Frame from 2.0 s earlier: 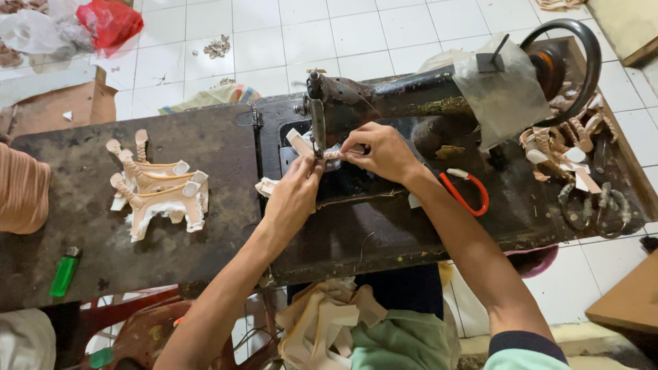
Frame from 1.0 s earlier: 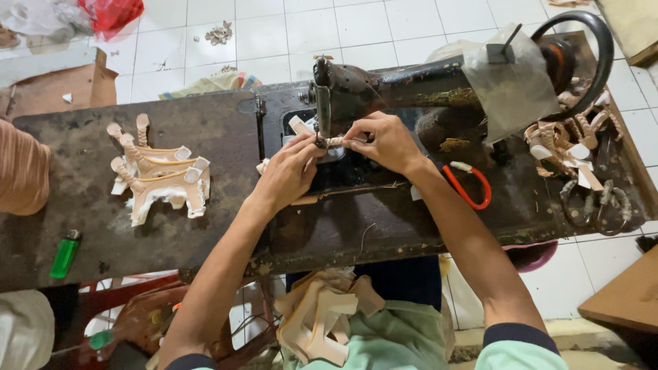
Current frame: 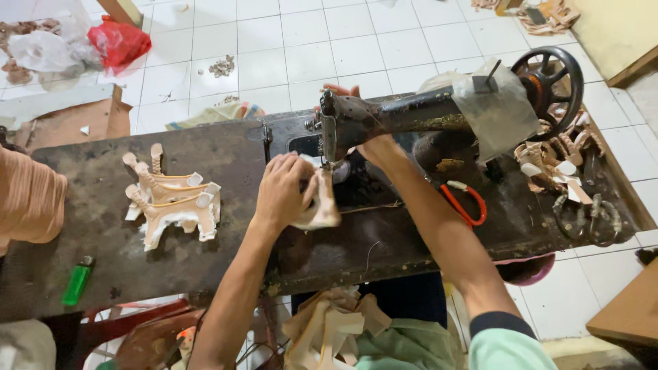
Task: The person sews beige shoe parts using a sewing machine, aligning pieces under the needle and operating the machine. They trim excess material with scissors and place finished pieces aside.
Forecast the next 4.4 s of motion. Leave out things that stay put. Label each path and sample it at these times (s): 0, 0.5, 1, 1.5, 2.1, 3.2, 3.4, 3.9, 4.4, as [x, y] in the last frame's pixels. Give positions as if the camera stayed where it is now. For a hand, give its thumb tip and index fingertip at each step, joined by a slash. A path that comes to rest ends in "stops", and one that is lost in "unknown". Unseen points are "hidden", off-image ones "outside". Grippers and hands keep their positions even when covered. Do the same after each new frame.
beige sandal upper: [321, 200] [344, 189] [345, 188] [351, 191] [337, 187] stops
left hand: [314, 177]/[308, 168] [326, 187]/[328, 174] [326, 188]/[325, 173] [324, 189]/[321, 181] [299, 181]/[291, 173] stops
right hand: [359, 92]/[326, 90] [352, 196]/[354, 181] [355, 195]/[355, 183] [356, 239]/[356, 230] [527, 207]/[529, 202] [544, 189]/[537, 183] [544, 181]/[541, 172] [547, 180]/[532, 161] [536, 176]/[531, 174]

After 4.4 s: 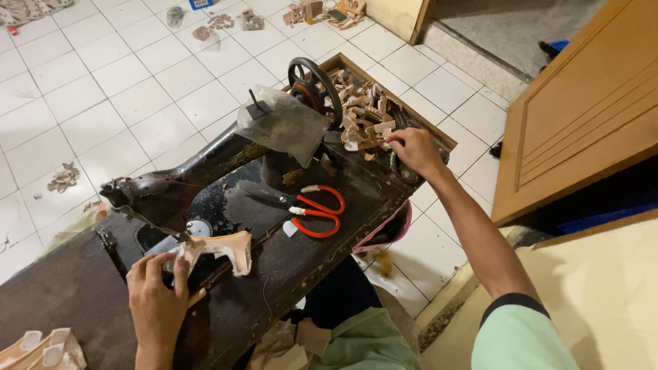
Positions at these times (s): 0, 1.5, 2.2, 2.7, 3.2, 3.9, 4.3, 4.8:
red-handled scissors: [298, 206] [306, 203] [335, 276] [330, 278] [326, 279] [329, 279] [333, 279] [335, 277]
short beige strip: [388, 135] [265, 230] [277, 239] [277, 234] [275, 236] [279, 237] stops
left hand: [182, 260]/[170, 255] [256, 235]/[255, 226] [263, 249]/[254, 226] [261, 248]/[267, 244] [258, 247]/[264, 248] [262, 248]/[270, 248] [266, 246]/[273, 248] [271, 243]/[277, 244]
right hand: [387, 140]/[384, 139] [324, 218]/[321, 188] [331, 290]/[332, 276] [321, 287]/[327, 278] [317, 290]/[324, 279] [322, 290]/[326, 280] [325, 286]/[329, 282] [327, 283]/[332, 287]

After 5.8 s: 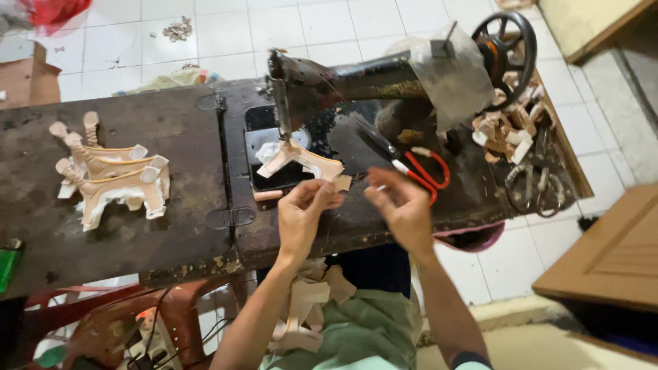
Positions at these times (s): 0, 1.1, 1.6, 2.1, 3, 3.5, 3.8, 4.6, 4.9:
beige sandal upper: [298, 158] [314, 165] [311, 164] [313, 162] [312, 165] [314, 163] [311, 161] [300, 158] [302, 157]
short beige strip: [327, 187] [366, 185] [311, 156] [313, 152] [308, 157] [308, 152] stops
left hand: [327, 187]/[332, 186] [293, 168]/[290, 158] [292, 166]/[292, 147] [294, 172]/[296, 152] [295, 173]/[293, 162] [297, 167]/[290, 158] [296, 162]/[290, 155] [268, 149]/[264, 136] [282, 154]/[277, 144]
right hand: [372, 192]/[375, 175] [364, 192]/[364, 184] [321, 163]/[317, 153] [322, 152]/[322, 146] [311, 151]/[324, 148] [310, 146]/[324, 144] stops

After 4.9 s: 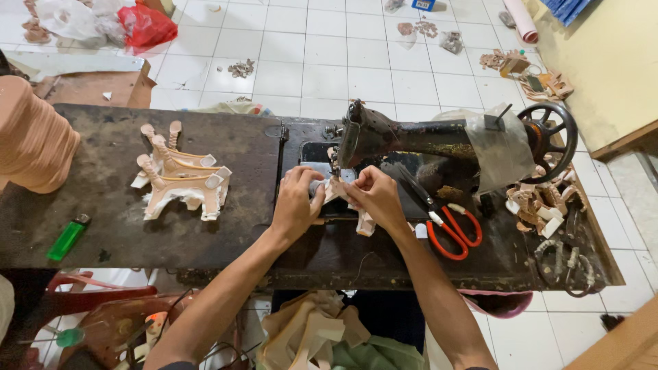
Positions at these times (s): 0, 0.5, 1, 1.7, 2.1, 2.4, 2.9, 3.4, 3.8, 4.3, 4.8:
beige sandal upper: [340, 193] [347, 197] [348, 197] [349, 194] [350, 198] [351, 195] [355, 193] [355, 201] stops
short beige strip: [341, 188] [342, 189] [342, 188] [345, 186] [345, 188] [349, 189] [354, 188] [355, 180] [346, 185] [340, 185] [340, 187]
left hand: [321, 187]/[318, 177] [328, 197]/[330, 186] [328, 195]/[329, 184] [333, 193]/[330, 185] [334, 196]/[329, 187] [338, 194]/[333, 181] [341, 196]/[335, 182] [335, 203]/[332, 193] [331, 207]/[331, 195] [330, 204]/[328, 196] [329, 202]/[327, 198]
right hand: [347, 183]/[359, 185] [347, 184]/[357, 186] [347, 183]/[359, 186] [348, 179]/[362, 185] [354, 182]/[367, 187] [355, 186]/[365, 189] [361, 184]/[371, 189] [367, 179]/[379, 181] [349, 183]/[361, 183] [347, 178]/[359, 183] [347, 184]/[362, 184]

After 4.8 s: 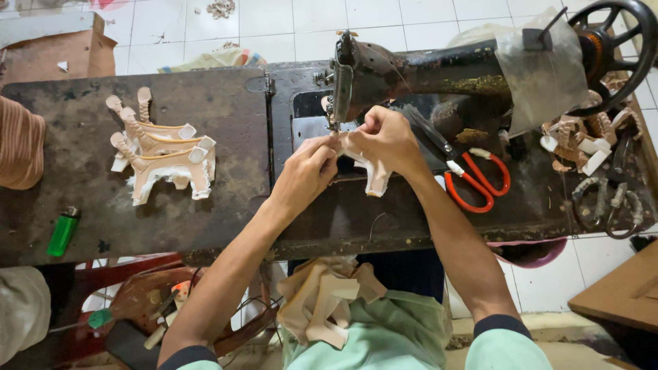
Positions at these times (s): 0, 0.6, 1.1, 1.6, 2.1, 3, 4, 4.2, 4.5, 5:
left hand: [333, 159]/[331, 155] [335, 164]/[331, 157] [334, 164]/[332, 157] [335, 162]/[335, 149] [335, 164]/[332, 157] [327, 164]/[335, 147] [327, 162]/[334, 148] [327, 164]/[336, 139] stops

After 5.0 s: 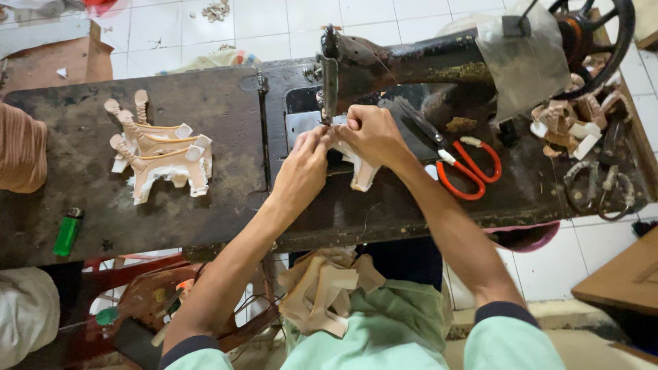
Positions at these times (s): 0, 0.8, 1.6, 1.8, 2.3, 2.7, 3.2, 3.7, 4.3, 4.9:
left hand: [320, 159]/[329, 134] [322, 155]/[325, 133] [323, 154]/[325, 128] [322, 156]/[325, 134] [315, 156]/[325, 136] [319, 176]/[325, 143] [320, 189]/[325, 145] [318, 188]/[324, 141] stops
right hand: [338, 132]/[360, 133] [607, 3]/[604, 8] [603, 6]/[603, 5] [611, 23]/[611, 6] [607, 48]/[630, 19] [358, 106]/[355, 97] [365, 119]/[366, 122] [381, 144]/[378, 126] [404, 154]/[403, 132] [451, 122]/[454, 110]

